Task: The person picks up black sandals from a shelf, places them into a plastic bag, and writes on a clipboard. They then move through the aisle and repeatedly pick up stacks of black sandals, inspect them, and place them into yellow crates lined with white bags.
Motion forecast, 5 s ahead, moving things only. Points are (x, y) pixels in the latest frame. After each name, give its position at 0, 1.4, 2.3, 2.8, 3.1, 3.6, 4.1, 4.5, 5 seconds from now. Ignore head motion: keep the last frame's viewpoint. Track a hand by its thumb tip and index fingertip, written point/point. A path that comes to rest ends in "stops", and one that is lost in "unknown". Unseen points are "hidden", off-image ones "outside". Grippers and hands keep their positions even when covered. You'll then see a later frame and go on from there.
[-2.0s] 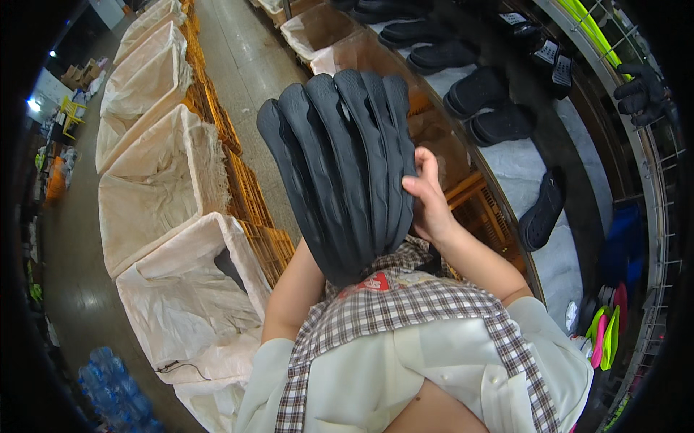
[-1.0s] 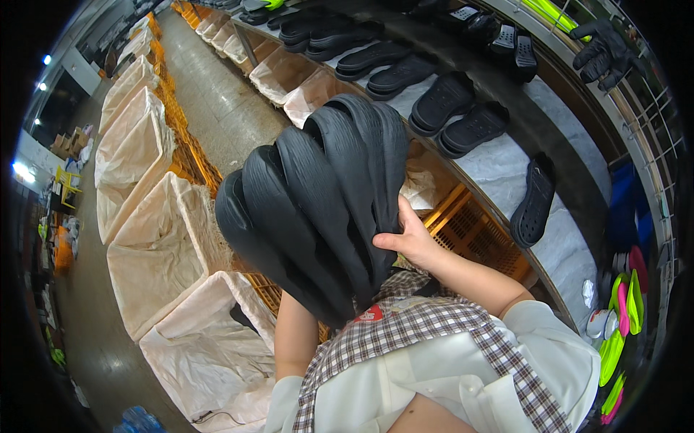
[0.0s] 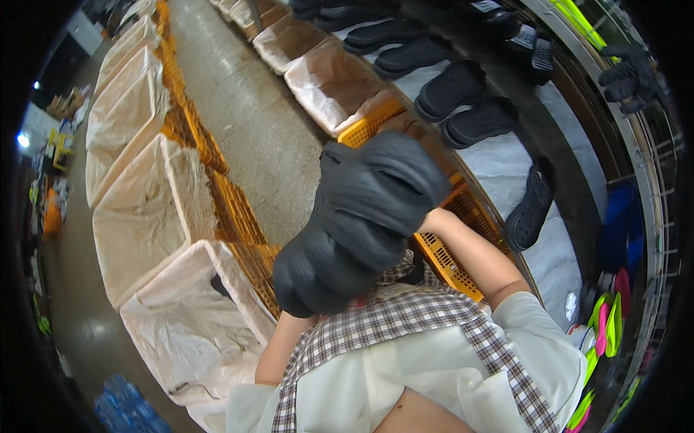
stack of black sandal soles with wavy sides: (356, 222) (325, 218) (306, 223) (312, 222) (311, 230) (310, 225) (301, 228) (266, 242) (274, 277)
black perforated sandal sole: hidden hidden (367, 166) (513, 179) (508, 178) stops
black perforated sandal sole: hidden hidden hidden hidden hidden (245, 311) (287, 285) (316, 267) (316, 267)
left hand: (308, 254)/(321, 239) (260, 213)/(269, 191) (262, 226)/(290, 211) (263, 249)/(292, 237) (259, 247)/(289, 234) (288, 228)/(293, 208) (284, 240)/(281, 225) (246, 250)/(256, 236) (264, 286)/(266, 278)
right hand: (384, 229)/(372, 187) (394, 206)/(366, 182) (382, 224)/(380, 165) (520, 183)/(519, 175) (517, 176)/(533, 172) (329, 241)/(345, 194) (357, 238)/(354, 196) (506, 180)/(512, 164) (459, 193)/(458, 180)

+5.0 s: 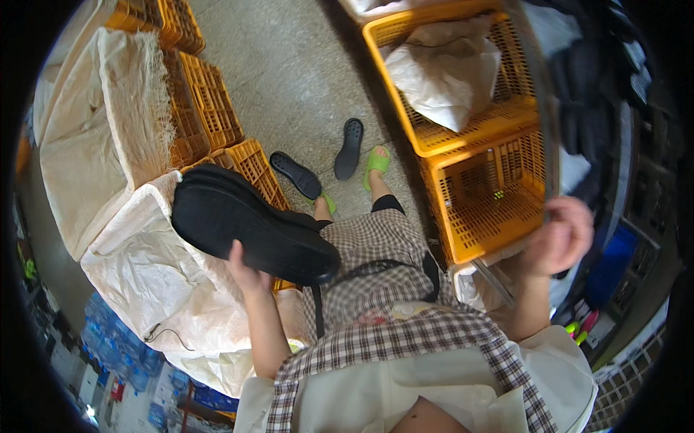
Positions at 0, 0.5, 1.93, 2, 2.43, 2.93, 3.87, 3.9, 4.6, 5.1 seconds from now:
stack of black sandal soles with wavy sides: (249, 225) (283, 264) (292, 223) (299, 214) (218, 140) (133, 8) hidden hidden hidden hidden
black perforated sandal sole: (348, 149) (348, 149) (338, 106) (325, 96) outside hidden hidden hidden hidden hidden
black perforated sandal sole: (296, 174) (294, 174) (329, 112) (315, 101) outside hidden hidden hidden hidden hidden
left hand: (236, 243)/(238, 224) (277, 275)/(280, 267) (284, 228)/(267, 221) (286, 225)/(263, 214) (213, 181)/(166, 139) outside unknown
right hand: (546, 216)/(554, 199) (315, 191)/(324, 182) (376, 142)/(377, 122) (380, 133)/(374, 109) outside outside unknown

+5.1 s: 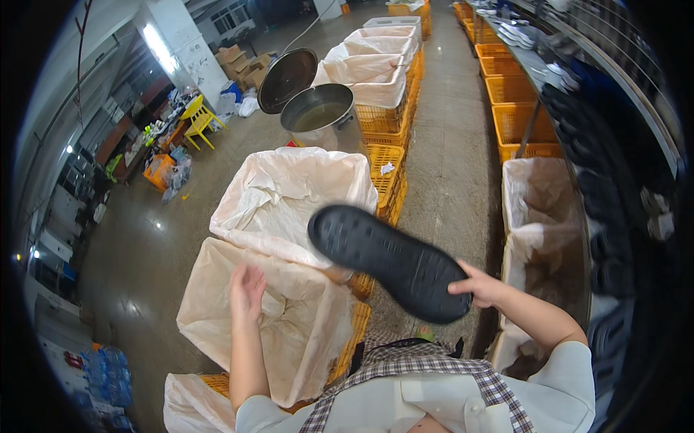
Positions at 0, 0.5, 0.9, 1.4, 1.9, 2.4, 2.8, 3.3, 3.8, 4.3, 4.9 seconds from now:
stack of black sandal soles with wavy sides: (390, 263) (330, 100) (323, 108) (321, 123) (318, 115) (317, 76) (320, 90) (237, 139) (155, 400) outside hidden
left hand: (245, 268)/(248, 266) (288, 248)/(288, 247) (327, 253)/(323, 254) (389, 224)/(385, 228) (407, 236)/(402, 241) (416, 264)/(407, 272) (450, 310)/(441, 320) (421, 407)/(414, 413) (492, 403)/(495, 398) outside unknown
right hand: (447, 290)/(437, 264) (363, 101)/(364, 85) (338, 91)/(332, 83) (324, 109)/(313, 112) (328, 99)/(312, 102) (338, 58)/(324, 55) (339, 75)/(334, 69) (260, 141)/(262, 143) (167, 391)/(169, 390) outside unknown

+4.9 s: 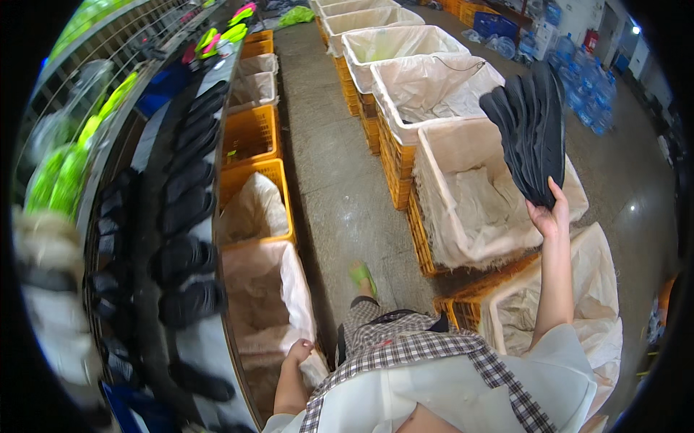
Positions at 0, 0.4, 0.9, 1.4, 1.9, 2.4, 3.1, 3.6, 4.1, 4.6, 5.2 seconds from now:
stack of black sandal soles with wavy sides: (529, 132) (488, 81) (475, 129) (437, 168) (443, 178) hidden hidden hidden hidden hidden (402, 107)
stack of black treaded sandal soles: hidden hidden hidden hidden hidden hidden hidden hidden (140, 153) (201, 167) (299, 146)
left hand: (313, 345)/(311, 345) (301, 221)/(299, 221) (284, 202)/(282, 204) (311, 133)/(311, 135) (316, 151)/(315, 155) (303, 143)/(301, 146) (287, 192)/(288, 200) (289, 165)/(295, 173) (297, 167)/(299, 180) (262, 125)/(259, 163) (309, 161)/(283, 177)
right hand: (549, 178)/(538, 175) (468, 75)/(462, 78) (464, 88)/(475, 87) (441, 147)/(447, 129) (430, 149)/(449, 143) (370, 54)/(371, 51) (150, 169)/(147, 168) (133, 194)/(134, 194) (153, 133)/(155, 140) (221, 117)/(222, 139) (278, 108)/(254, 133)

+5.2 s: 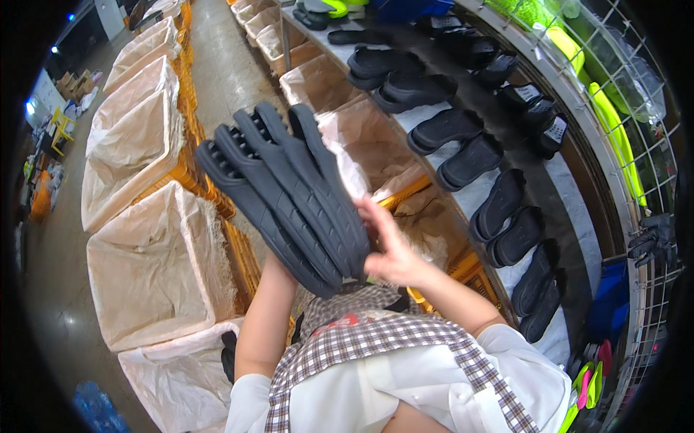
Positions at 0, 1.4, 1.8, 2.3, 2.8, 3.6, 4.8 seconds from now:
stack of black treaded sandal soles: (291, 200) (305, 209) (341, 230) (319, 239) (272, 263) (266, 254) (247, 260)
small stack of black perforated soles: hidden hidden hidden hidden (356, 204) (330, 220) (346, 220)
left hand: (281, 195)/(317, 182) (308, 226)/(325, 206) (310, 238)/(321, 222) (286, 238)/(312, 223) (256, 257)/(284, 230) (265, 242)/(280, 225) (237, 244)/(272, 212)
right hand: (356, 267)/(362, 199) (356, 251)/(360, 196) (392, 213)/(372, 202) (360, 257)/(360, 215) (403, 212)/(359, 209) (367, 228)/(332, 218) (382, 222)/(344, 225)

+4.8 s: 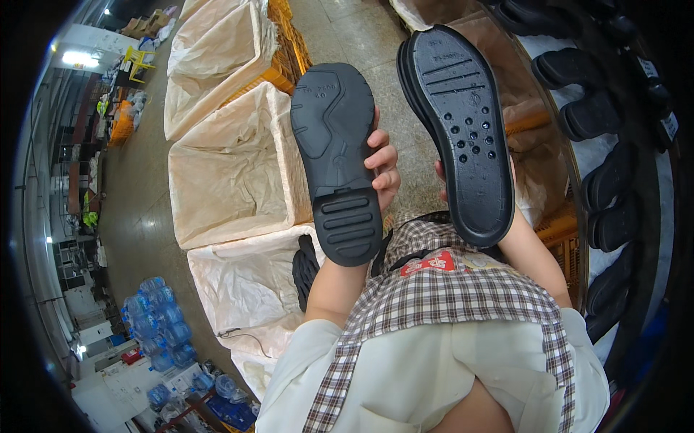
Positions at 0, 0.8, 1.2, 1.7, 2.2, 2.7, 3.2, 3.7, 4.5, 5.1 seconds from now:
stack of black treaded sandal soles: (336, 162) (332, 156) (332, 160) (369, 152) (357, 161) (423, 158) (470, 161) (447, 163) (459, 160) (405, 236)
small stack of black perforated soles: (458, 135) (440, 145) (443, 142) (436, 136) (436, 144) hidden hidden hidden hidden hidden
left hand: (327, 143)/(374, 112) (349, 145)/(372, 112) (348, 145)/(375, 113) (376, 133)/(408, 126) (357, 138)/(386, 127) (416, 124)/(436, 127) (455, 139)/(464, 142) (428, 141)/(446, 145) (457, 152)/(426, 140) (367, 264)/(368, 228)
right hand: (498, 148)/(455, 141) (480, 155)/(440, 149) (484, 151)/(439, 146) (458, 160)/(446, 122) (476, 144)/(425, 126) (461, 170)/(454, 136) (502, 155)/(476, 134) (482, 148)/(455, 131) (478, 131)/(455, 129) (373, 213)/(367, 218)

